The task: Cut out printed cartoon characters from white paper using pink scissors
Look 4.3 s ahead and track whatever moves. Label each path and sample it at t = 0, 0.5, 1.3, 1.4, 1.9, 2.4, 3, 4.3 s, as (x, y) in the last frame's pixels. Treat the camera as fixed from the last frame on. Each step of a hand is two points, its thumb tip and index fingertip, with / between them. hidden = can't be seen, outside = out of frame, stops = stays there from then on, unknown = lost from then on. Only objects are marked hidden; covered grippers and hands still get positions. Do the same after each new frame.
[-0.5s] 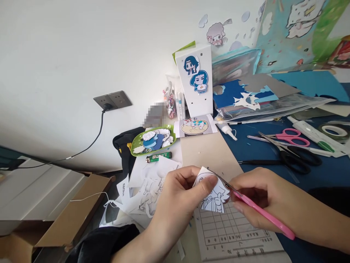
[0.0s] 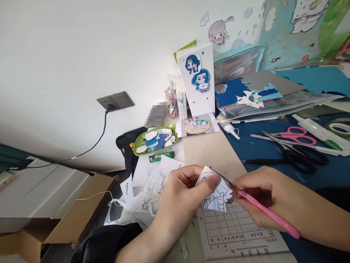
left hand: (222, 175)/(229, 190) (222, 177)/(224, 191) (220, 173)/(223, 190) (220, 173)/(223, 190) (220, 174)/(222, 192) (221, 175)/(223, 191) (221, 177)/(221, 191) (225, 177)/(223, 194)
right hand: (251, 213)/(263, 218) (248, 211)/(239, 221) (243, 210)/(234, 211) (246, 211)/(234, 212) (250, 215)/(238, 218) (254, 217)/(241, 218) (254, 212)/(239, 213) (240, 207)/(234, 212)

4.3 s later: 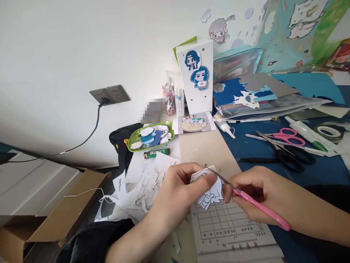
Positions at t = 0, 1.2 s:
right hand: (233, 203)/(227, 209) (231, 209)/(234, 214)

